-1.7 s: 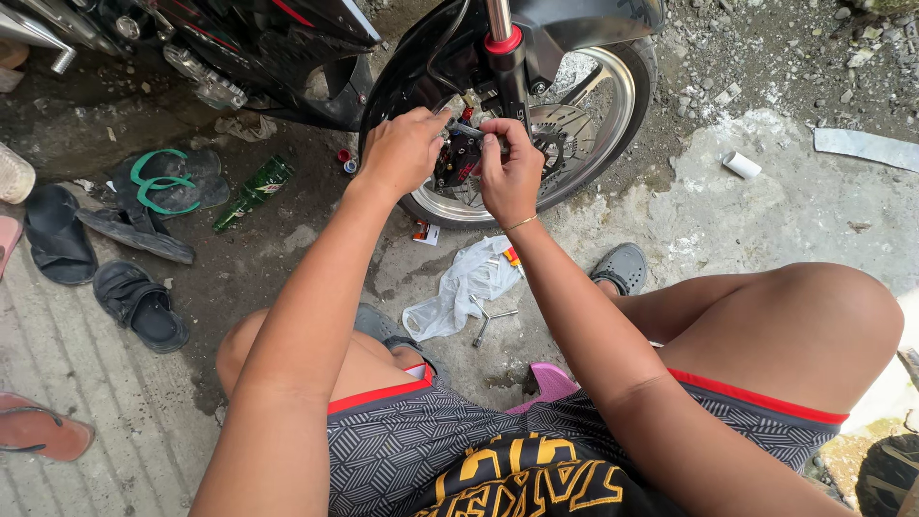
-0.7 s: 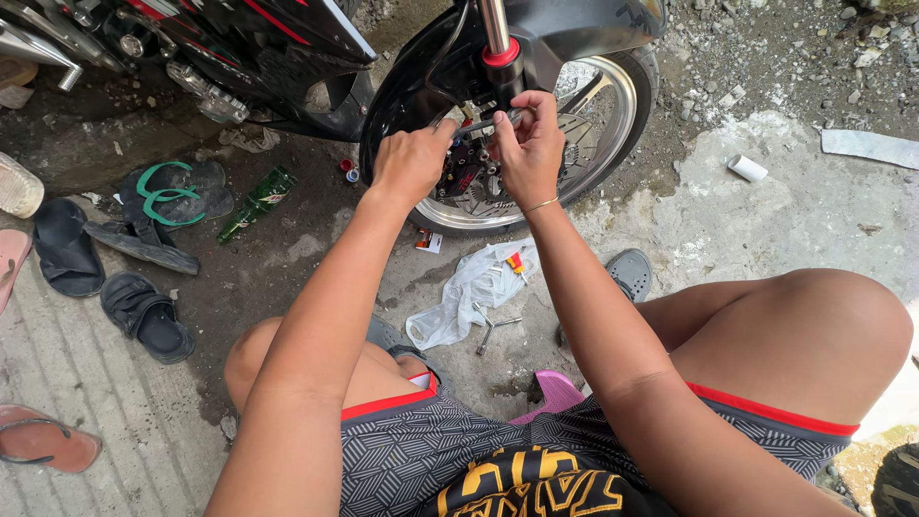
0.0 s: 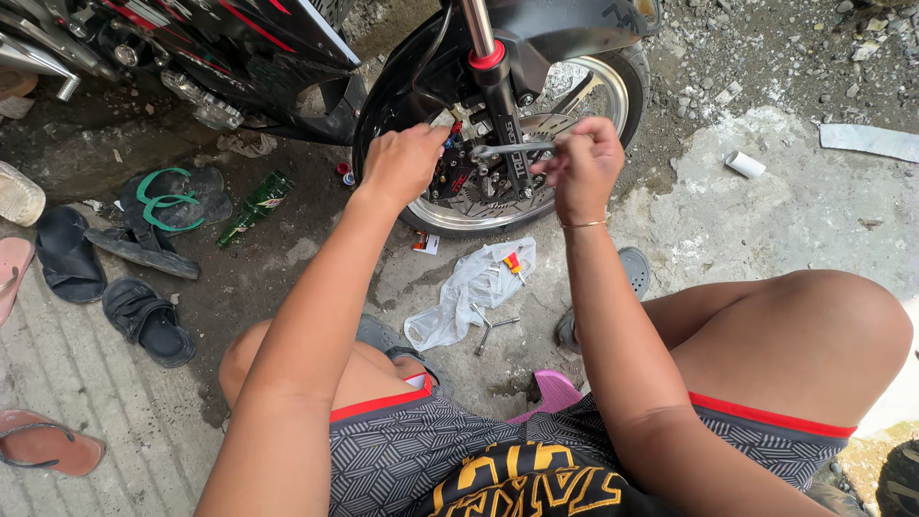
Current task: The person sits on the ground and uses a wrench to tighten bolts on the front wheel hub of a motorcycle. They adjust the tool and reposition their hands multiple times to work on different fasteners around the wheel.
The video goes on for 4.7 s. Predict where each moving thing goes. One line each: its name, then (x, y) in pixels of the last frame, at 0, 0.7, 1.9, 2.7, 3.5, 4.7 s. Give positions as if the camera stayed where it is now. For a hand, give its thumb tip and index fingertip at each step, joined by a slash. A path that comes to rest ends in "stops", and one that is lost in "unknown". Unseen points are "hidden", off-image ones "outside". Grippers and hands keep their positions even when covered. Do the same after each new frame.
silver wrench: (517, 148) (534, 148) (530, 155) (507, 246) (505, 246) (498, 249)
left hand: (436, 143)/(440, 135) (437, 137)/(445, 122) (450, 124)/(444, 149) (447, 126)/(426, 144) (448, 128)/(434, 141) (434, 136)/(444, 128)
right hand: (566, 130)/(576, 130) (577, 145)/(583, 144) (572, 155)/(572, 149) (527, 247)/(525, 244) (519, 249)/(515, 245) (508, 253)/(503, 247)

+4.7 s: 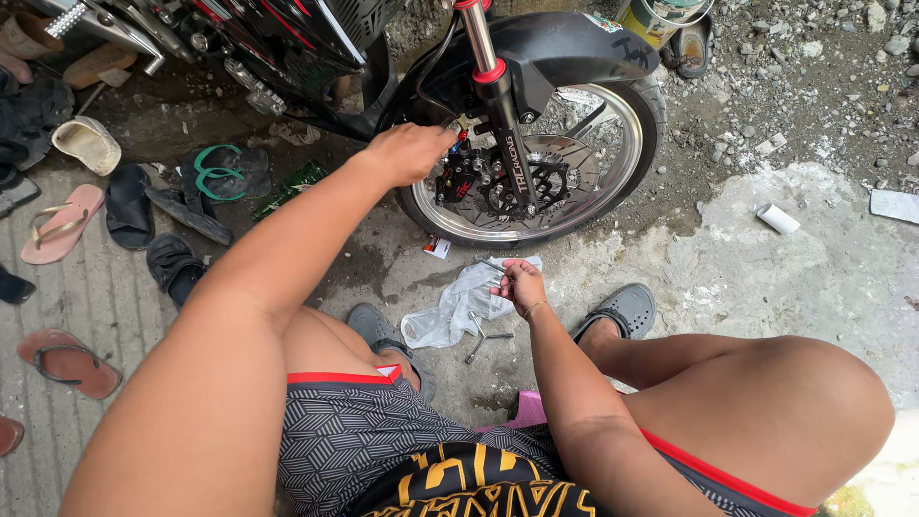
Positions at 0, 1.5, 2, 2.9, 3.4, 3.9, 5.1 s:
left hand: (431, 151)/(444, 145) (448, 145)/(442, 145) (444, 145)/(440, 143) (449, 130)/(441, 157) (443, 145)/(437, 145) stops

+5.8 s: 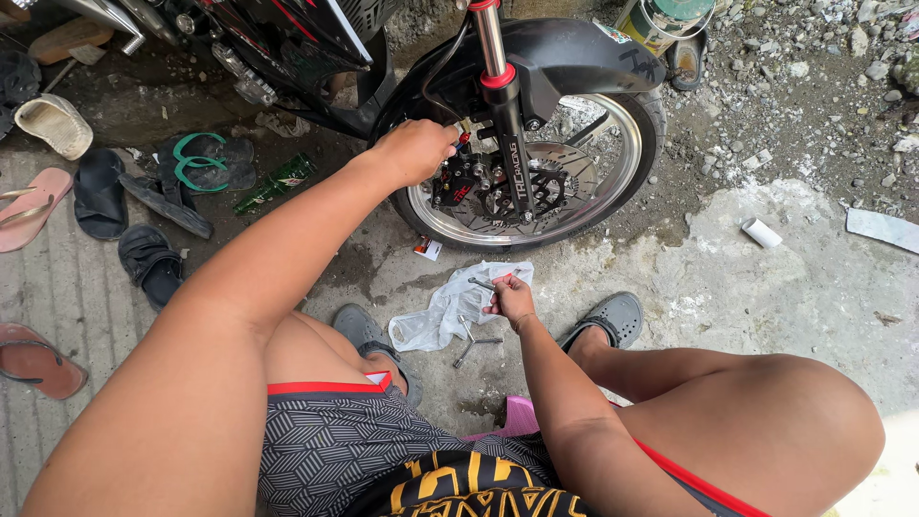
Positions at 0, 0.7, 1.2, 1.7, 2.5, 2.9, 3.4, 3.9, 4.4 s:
silver wrench: (487, 286) (483, 291) (486, 288) (487, 293) (486, 263) (480, 276) (481, 277) stops
left hand: (453, 151)/(448, 144) (456, 145)/(444, 155) (457, 147)/(448, 151) (454, 143)/(444, 148) (449, 142)/(442, 138) (458, 131)/(451, 143) (450, 147)/(443, 146) (459, 137)/(447, 166) (457, 144)/(450, 140)
right hand: (497, 286)/(493, 283) (493, 286)/(489, 284) (494, 286)/(490, 284) (493, 288)/(491, 289) (504, 268)/(495, 255) (496, 281)/(487, 269) (491, 281)/(485, 269) (488, 286)/(482, 275) (485, 287)/(479, 278)

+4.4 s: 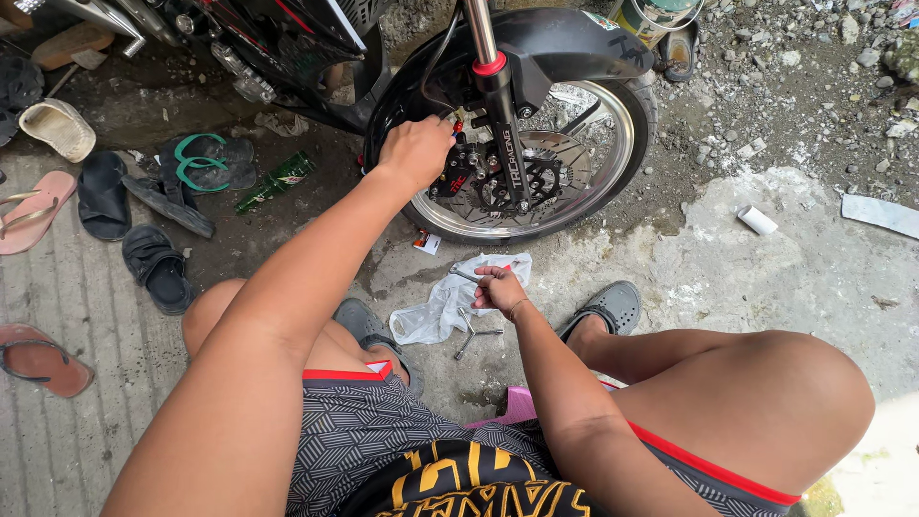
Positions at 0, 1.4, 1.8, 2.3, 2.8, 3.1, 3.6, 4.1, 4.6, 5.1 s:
silver wrench: (472, 277) (471, 280) (473, 284) (474, 292) (494, 336) (491, 304) stops
black brake hose with red and blue end fitting: (454, 122) (445, 125) (447, 127) (433, 140) (439, 171) (454, 171) (455, 163) (435, 177) (422, 149) (428, 154)
left hand: (450, 139)/(443, 135) (454, 148)/(442, 144) (454, 153)/(442, 147) (438, 168)/(429, 164) (448, 204)/(432, 206) (463, 203)/(456, 220) (467, 179)/(467, 202) (452, 213)/(455, 217) (430, 181)/(426, 194) (431, 181)/(431, 188)
right hand: (481, 282)/(474, 273) (481, 286)/(476, 278) (480, 286)/(474, 278) (483, 296)/(477, 287) (506, 318)/(515, 315) (497, 250)/(496, 250) (471, 205)/(479, 183) (441, 217)/(441, 198) (420, 185)/(438, 177) (427, 185)/(432, 175)

